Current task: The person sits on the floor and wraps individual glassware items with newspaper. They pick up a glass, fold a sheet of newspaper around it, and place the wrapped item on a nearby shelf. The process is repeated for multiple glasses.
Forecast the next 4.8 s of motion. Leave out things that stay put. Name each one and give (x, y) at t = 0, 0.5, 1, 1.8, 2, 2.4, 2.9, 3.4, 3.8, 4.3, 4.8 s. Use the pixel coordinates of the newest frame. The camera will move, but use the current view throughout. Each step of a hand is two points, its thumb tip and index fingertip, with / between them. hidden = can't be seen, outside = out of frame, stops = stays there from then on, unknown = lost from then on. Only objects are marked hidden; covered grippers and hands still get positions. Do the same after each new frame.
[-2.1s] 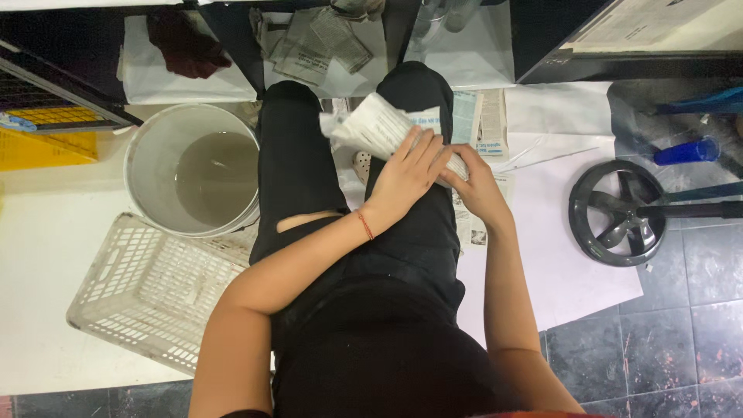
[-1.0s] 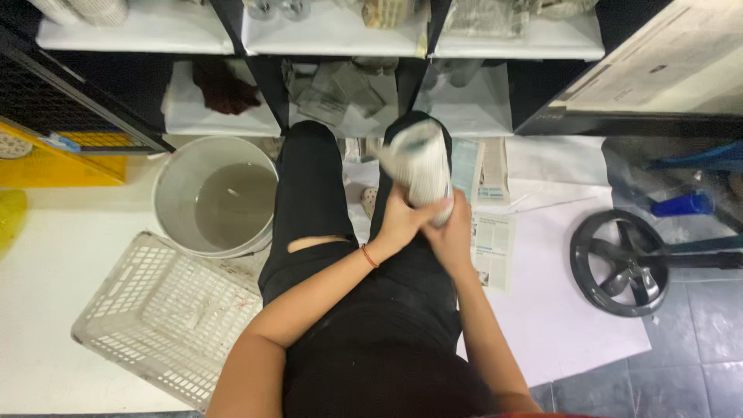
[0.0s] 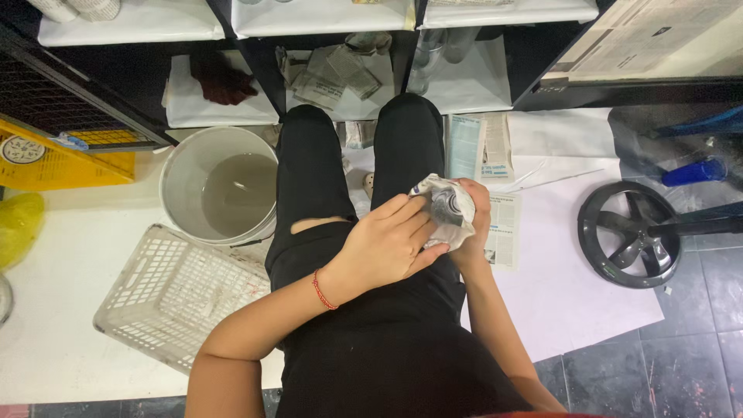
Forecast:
newspaper-wrapped glass: (445, 212) (438, 226) (447, 212) (472, 193) (478, 175) (504, 90) hidden hidden hidden (504, 19) (504, 19)
left hand: (447, 250)/(432, 223) (444, 206)/(456, 198) (447, 218)/(458, 195) (470, 198)/(472, 189) (473, 181)/(482, 177) (491, 73)/(491, 68) (468, 88)/(469, 89) (491, 93)/(495, 92) (498, 122)/(497, 113) (490, 137)/(486, 124) (488, 138)/(486, 123)
right hand: (437, 206)/(465, 185) (424, 222)/(450, 193) (425, 217)/(451, 189) (438, 206)/(473, 178) (452, 192)/(487, 165) (474, 107)/(517, 89) (488, 49)/(506, 40) (505, 63)/(530, 57) (500, 116)/(504, 105) (494, 135)/(496, 126) (491, 139)/(494, 130)

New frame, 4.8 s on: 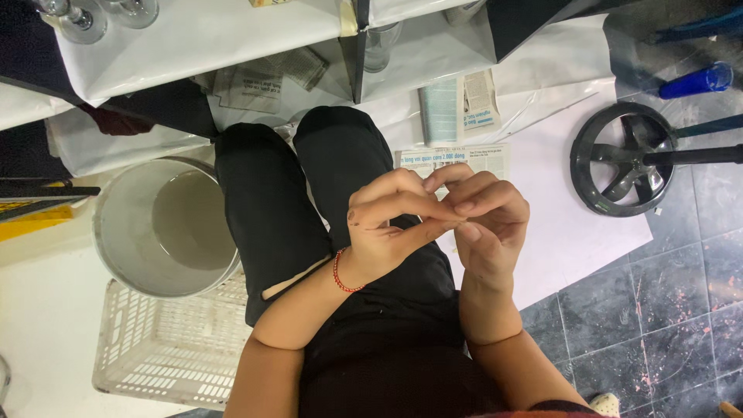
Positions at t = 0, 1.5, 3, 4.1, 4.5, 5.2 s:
newspaper sheet with blue headline: (253, 88) (253, 88) (251, 89) (336, 226) (306, 188) (377, 204)
left hand: (456, 227)/(451, 213) (427, 198)/(421, 187) (260, 115)/(268, 96) (302, 198)/(331, 204) (287, 183)/(319, 173) (322, 172)/(283, 146)
right hand: (461, 229)/(464, 213) (444, 193)/(428, 186) (284, 140)/(268, 111) (376, 195)/(374, 161) (371, 195)/(372, 175) (445, 146)/(444, 159)

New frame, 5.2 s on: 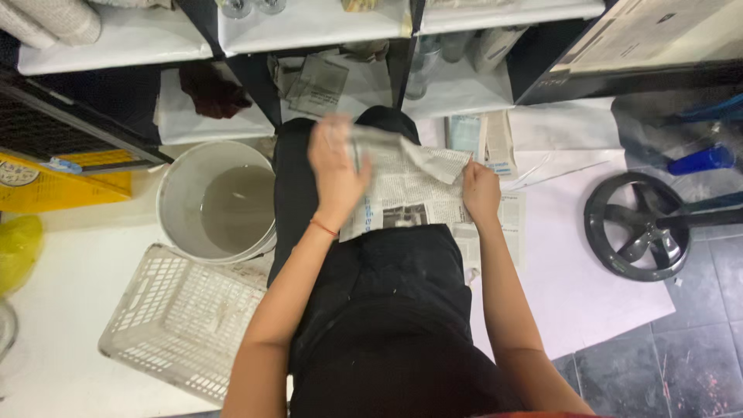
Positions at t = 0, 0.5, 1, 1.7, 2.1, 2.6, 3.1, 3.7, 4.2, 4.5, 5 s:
tall clear glass: (420, 70) (420, 70) (428, 53) (472, 118) (400, 186) (401, 178) (383, 183) (370, 171) (371, 186) (382, 191) (373, 170)
newspaper sheet with blue headline: (406, 186) (404, 170) (409, 151) (393, 176) (389, 170) (385, 179) (388, 164) (388, 160) (389, 176) (401, 177) (384, 147)
left hand: (367, 151)/(345, 117) (410, 111)/(404, 107) (404, 122)/(395, 85) (407, 136)/(400, 116) (411, 119)/(409, 93) (374, 186)/(366, 171) (351, 163)/(374, 156) (353, 163)/(377, 165) (365, 176)/(369, 166) (368, 179)/(378, 169) (365, 160)/(359, 145)
right hand: (466, 151)/(464, 166) (442, 92)/(452, 64) (419, 73)/(427, 67) (470, 148)/(491, 150) (421, 170)/(438, 163) (410, 143)/(436, 147) (375, 136)/(400, 140) (365, 128)/(379, 119) (388, 116)/(400, 100) (384, 127)/(383, 125) (393, 183)/(409, 156)

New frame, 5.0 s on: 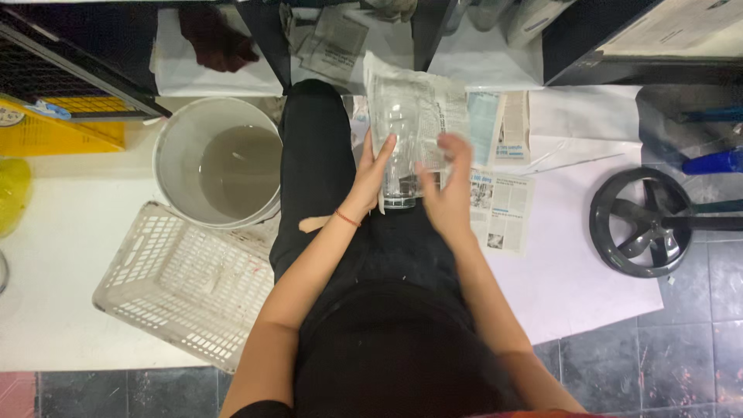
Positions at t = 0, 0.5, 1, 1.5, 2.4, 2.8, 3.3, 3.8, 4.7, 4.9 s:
tall clear glass: (399, 151) (394, 153) (407, 146) (430, 150) (346, 45) (392, 73) (357, 100) (355, 100) (390, 145) (384, 155)
newspaper sheet with blue headline: (416, 128) (411, 133) (411, 130) (430, 124) outside (381, 40) (344, 70) (336, 69) (380, 108) (373, 118)
left hand: (391, 139)/(383, 121) (396, 134)/(365, 125) (399, 161)/(400, 140) (439, 184)/(414, 129) (427, 127)/(386, 85) (422, 175)/(388, 88) (384, 173)/(380, 122) (404, 164)/(394, 127) (392, 210)/(402, 123) (394, 209)/(402, 124)
right hand: (421, 168)/(442, 140) (386, 209)/(403, 174) (407, 202)/(437, 161) (424, 198)/(455, 160) (401, 167)/(440, 122) (395, 164)/(458, 123) (377, 192)/(443, 129) (404, 185)/(440, 147) (401, 220)/(431, 137) (406, 234)/(439, 134)

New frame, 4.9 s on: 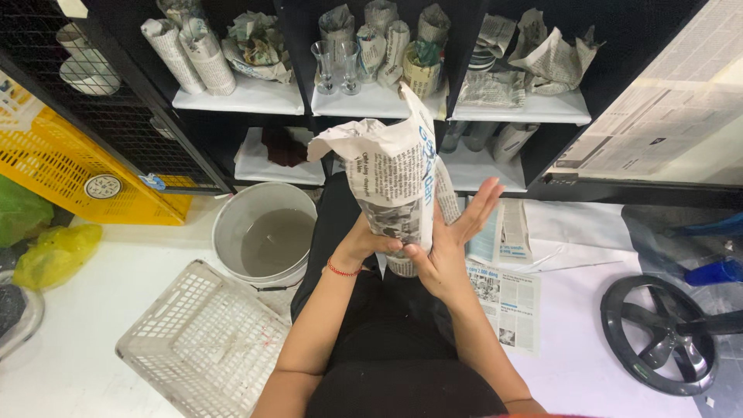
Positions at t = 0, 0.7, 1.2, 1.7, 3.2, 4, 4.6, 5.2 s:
tall clear glass: (395, 203) (403, 195) (422, 230) (438, 242) (421, 263) (436, 251) (456, 214) (513, 187)
newspaper sheet with blue headline: (389, 180) (391, 172) (405, 216) (424, 239) (416, 257) (436, 249) (455, 209) (514, 185)
left hand: (400, 245)/(408, 193) (413, 230)/(411, 183) (333, 222)/(355, 167) (369, 247)/(353, 216) (399, 248)/(414, 211) (431, 237)/(436, 216) (476, 216)/(454, 163) (483, 159)/(484, 136)
right hand: (405, 247)/(428, 188) (399, 245)/(430, 210) (449, 277)/(443, 229) (472, 264)/(432, 232) (451, 274)/(409, 245) (461, 268)/(417, 236) (440, 255)/(460, 226) (485, 197)/(514, 194)

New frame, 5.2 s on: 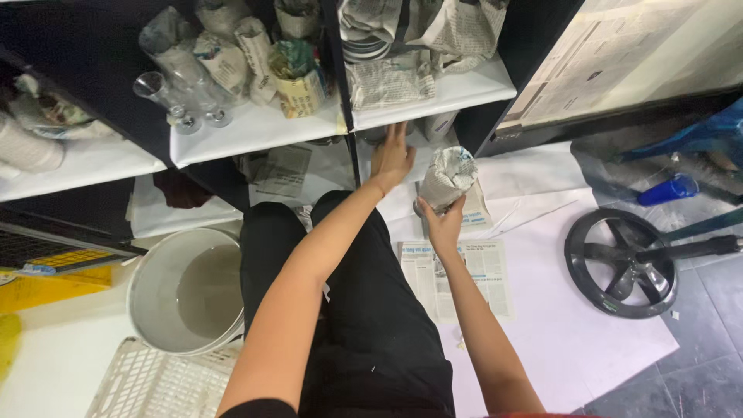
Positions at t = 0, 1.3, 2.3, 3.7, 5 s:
tall clear glass: (447, 180) (443, 146) hidden hidden (374, 164)
newspaper sheet with blue headline: (448, 176) (445, 143) hidden hidden (374, 164)
ribbed clear glass: (401, 130) (388, 147) (380, 150) (354, 187) (396, 330)
folded newspaper sheet: (283, 170) (283, 170) (283, 170) (282, 176) (316, 307)
left hand: (409, 149)/(404, 122) (388, 173)/(396, 164) (377, 180)/(384, 167) (298, 174)/(291, 174) (377, 352)/(375, 341)
right hand: (419, 199)/(451, 185) (414, 155)/(451, 146) (378, 108)/(388, 91) (338, 208)/(364, 183) (391, 346)/(400, 298)

